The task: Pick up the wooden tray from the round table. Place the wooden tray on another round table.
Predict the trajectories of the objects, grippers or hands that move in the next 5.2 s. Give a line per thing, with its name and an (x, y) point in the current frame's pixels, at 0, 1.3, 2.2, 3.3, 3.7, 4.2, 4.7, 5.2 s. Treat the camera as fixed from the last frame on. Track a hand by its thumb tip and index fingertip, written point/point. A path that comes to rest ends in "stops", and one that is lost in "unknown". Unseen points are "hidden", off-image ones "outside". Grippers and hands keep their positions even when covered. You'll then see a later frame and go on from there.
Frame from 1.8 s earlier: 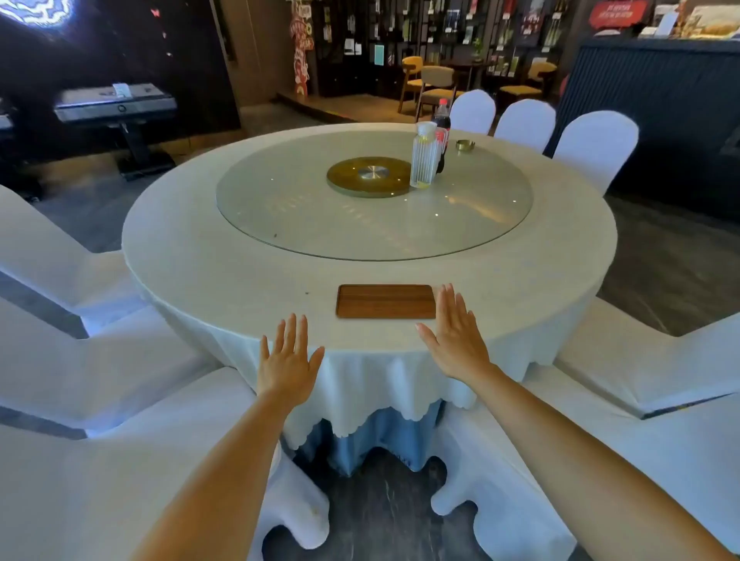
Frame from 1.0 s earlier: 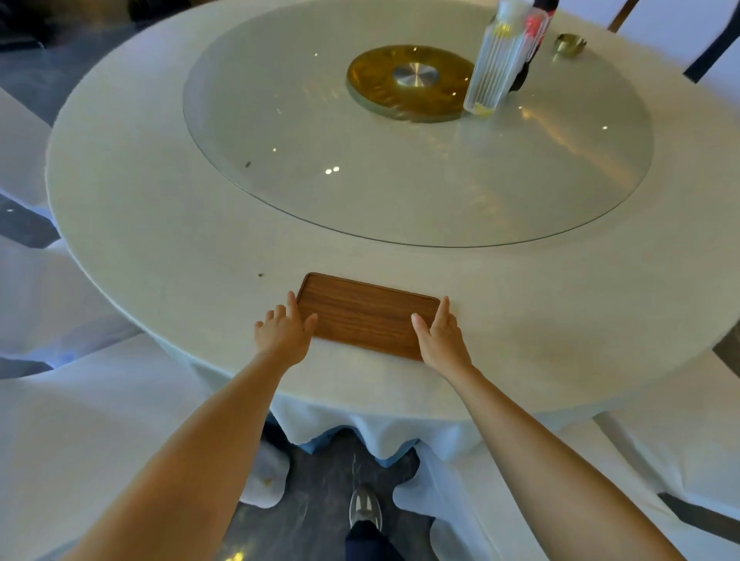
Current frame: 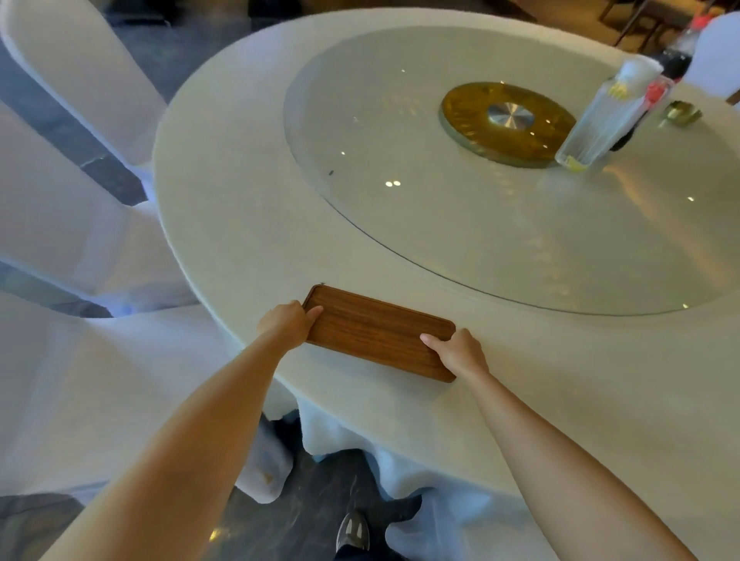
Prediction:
wooden tray with straight grain: (379, 332) hidden hidden outside outside outside outside outside
right hand: (421, 332)/(448, 339) outside outside outside outside outside outside outside

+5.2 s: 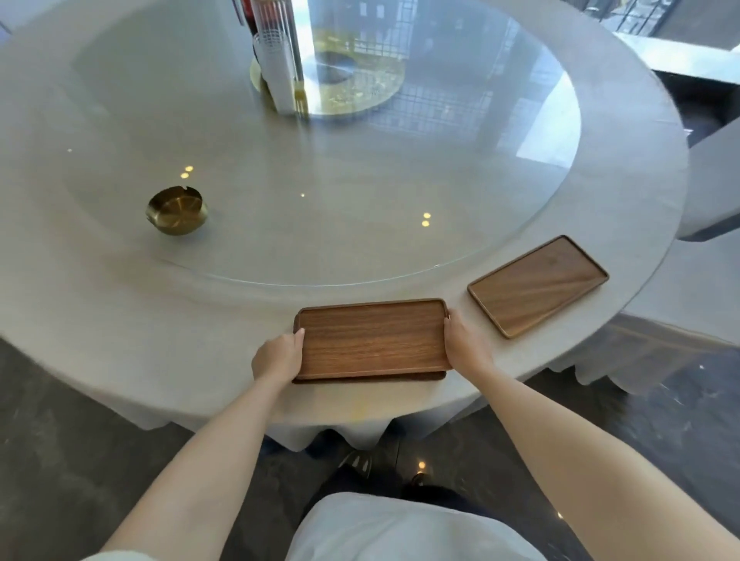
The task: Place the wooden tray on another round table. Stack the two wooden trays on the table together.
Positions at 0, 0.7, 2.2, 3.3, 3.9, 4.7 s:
wooden tray with straight grain: (371, 339) (369, 345) (367, 358) (367, 358) hidden hidden
wooden tray with diagonal grain: (538, 286) (538, 286) (536, 287) (370, 322) (367, 343) (366, 343)
left hand: (297, 326)/(290, 350) (290, 331)/(289, 350) (480, 292)/(464, 313) (292, 303)/(287, 323) (290, 326)/(288, 344) (321, 329)/(295, 344)
right hand: (446, 313)/(437, 321) (438, 327)/(442, 330) (592, 253)/(591, 268) (440, 299)/(440, 299) (439, 324)/(437, 321) (424, 326)/(442, 341)

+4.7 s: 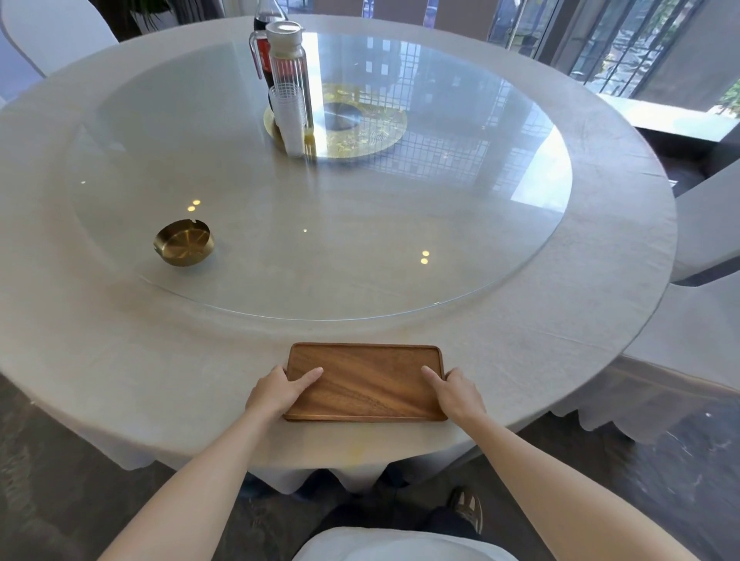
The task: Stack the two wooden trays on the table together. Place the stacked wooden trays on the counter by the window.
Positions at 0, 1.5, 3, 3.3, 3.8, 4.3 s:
wooden tray with diagonal grain: (365, 382) outside outside outside outside outside
left hand: (319, 366)/(292, 381) outside outside outside outside outside
right hand: (424, 365)/(442, 381) outside outside outside outside outside

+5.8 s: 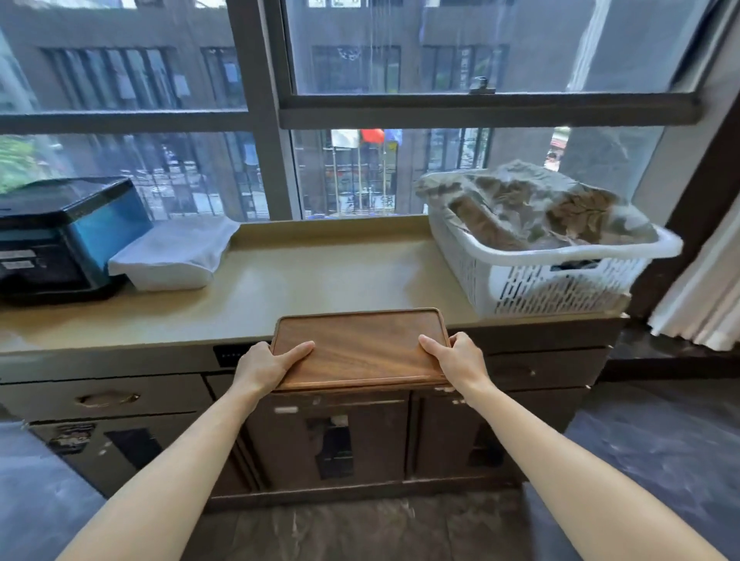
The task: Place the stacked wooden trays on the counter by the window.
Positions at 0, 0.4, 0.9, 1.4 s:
wooden tray with straight grain: (360, 386) (365, 295) (347, 270) (339, 261)
dark wooden tray: (360, 390) (365, 297) (347, 271) (339, 263)
wooden tray with diagonal grain: (360, 348) (362, 270) (347, 252) (339, 246)
left hand: (314, 339)/(289, 360) (328, 264)/(308, 284) (319, 247)/(307, 264) (316, 241)/(304, 255)
right hand: (419, 333)/(438, 345) (400, 257)/(414, 268) (378, 242)/(389, 253) (369, 237)/(379, 247)

